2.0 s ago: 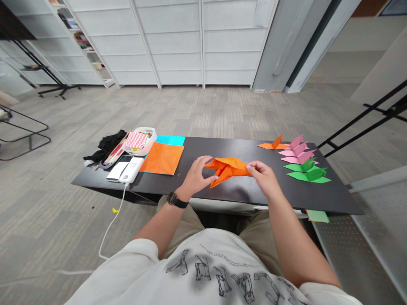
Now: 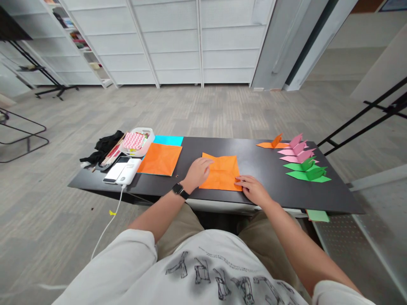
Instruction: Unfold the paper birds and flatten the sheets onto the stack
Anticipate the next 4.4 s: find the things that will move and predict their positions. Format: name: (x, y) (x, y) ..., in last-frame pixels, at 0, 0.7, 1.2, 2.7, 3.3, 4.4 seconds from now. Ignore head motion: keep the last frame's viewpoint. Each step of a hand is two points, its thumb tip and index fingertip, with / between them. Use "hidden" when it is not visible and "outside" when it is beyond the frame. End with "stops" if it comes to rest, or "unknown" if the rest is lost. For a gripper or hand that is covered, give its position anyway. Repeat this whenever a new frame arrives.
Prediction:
orange creased origami sheet: (221, 172) (222, 174) (218, 172) (219, 169) (185, 152) (160, 158)
left hand: (208, 168)/(215, 163) (221, 174)/(220, 162) (206, 163)/(202, 153) (203, 182)/(205, 183) (169, 145)/(170, 138) (169, 163)/(167, 156)
right hand: (244, 186)/(234, 185) (226, 174)/(225, 162) (230, 174)/(231, 161) (244, 172)/(237, 161) (202, 153)/(200, 157) (193, 162)/(192, 161)

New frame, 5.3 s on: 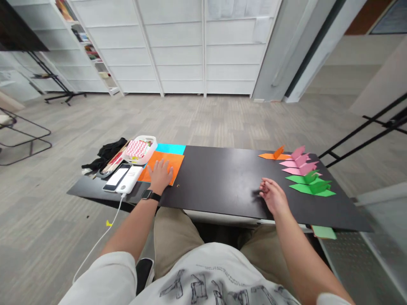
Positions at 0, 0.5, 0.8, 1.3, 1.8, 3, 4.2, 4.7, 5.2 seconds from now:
orange paper bird: (277, 155) (276, 156) (250, 162) (214, 187) (213, 190) (217, 191) (219, 194) (220, 184) (224, 179)
left hand: (172, 169)/(170, 162) (207, 185)/(210, 179) (208, 180)/(210, 174) (211, 180)/(211, 182) (213, 185)/(211, 186) (216, 187)/(215, 188) (217, 189)/(217, 188) (217, 183)/(216, 173) (217, 181)/(215, 183)
right hand: (265, 184)/(264, 181) (276, 157)/(277, 155) (256, 163)/(253, 159) (224, 187)/(219, 184) (224, 181)/(219, 177) (229, 185)/(225, 178) (229, 179)/(229, 181) (224, 187)/(223, 184) (221, 187)/(222, 190)

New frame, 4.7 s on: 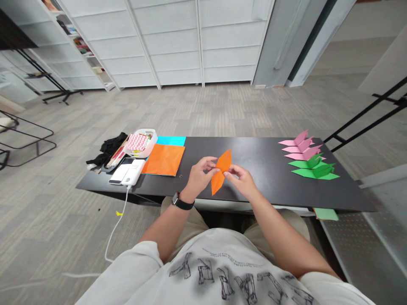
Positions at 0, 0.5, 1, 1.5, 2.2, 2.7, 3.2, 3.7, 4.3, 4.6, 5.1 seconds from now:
orange paper bird: (221, 171) (224, 166) (225, 168) (226, 171) (231, 179) (231, 179) (229, 175) stops
left hand: (218, 170)/(216, 160) (218, 168)/(216, 170) (222, 175)/(223, 174) (221, 174)/(223, 174) (225, 183)/(228, 179) (225, 182)/(226, 175) (222, 178)/(223, 172) (221, 176)/(222, 177) (220, 176)/(223, 174) (219, 176)/(220, 173) (224, 181)/(225, 172)
right hand: (224, 173)/(224, 171) (221, 174)/(223, 176) (224, 175)/(224, 174) (228, 175)/(225, 174) (236, 176)/(231, 177) (234, 178)/(231, 178) (233, 178)/(231, 178) (230, 178)/(229, 178) (230, 178)/(227, 179) (228, 177)/(225, 177) (229, 176)/(226, 174)

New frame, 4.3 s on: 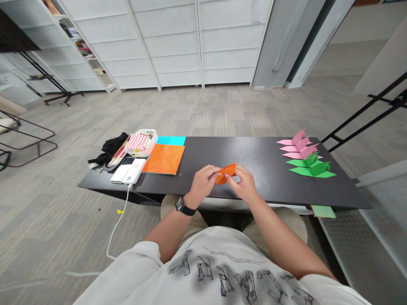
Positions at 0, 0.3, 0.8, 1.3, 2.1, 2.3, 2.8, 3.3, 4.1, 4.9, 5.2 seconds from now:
orange paper bird: (226, 173) (226, 171) (228, 172) (226, 173) (225, 184) (224, 184) (221, 179) (221, 174) (222, 173) stops
left hand: (219, 173)/(222, 171) (218, 173)/(219, 170) (223, 178)/(223, 169) (216, 174)/(219, 165) (214, 176)/(221, 180) (214, 176)/(221, 181) (214, 173)/(218, 176) (223, 177)/(222, 173) (221, 174)/(221, 176) (220, 176)/(219, 170) (220, 174)/(217, 172)
right hand: (228, 175)/(225, 176) (227, 174)/(223, 175) (227, 174)/(225, 172) (228, 174)/(225, 174) (231, 183)/(222, 180) (231, 182)/(223, 181) (229, 181)/(226, 175) (230, 172)/(230, 174) (227, 174)/(227, 172) (234, 172)/(231, 163) (234, 175)/(230, 174)

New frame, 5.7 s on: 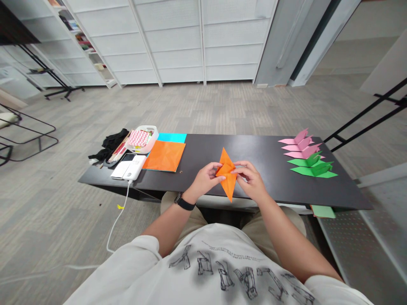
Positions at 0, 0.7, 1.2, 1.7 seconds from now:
left hand: (226, 178)/(222, 168) (218, 169)/(214, 169) (216, 170)/(217, 169) (211, 171)/(209, 173)
right hand: (238, 175)/(231, 174) (233, 174)/(231, 174) (234, 172)/(234, 174) (244, 169)/(246, 170)

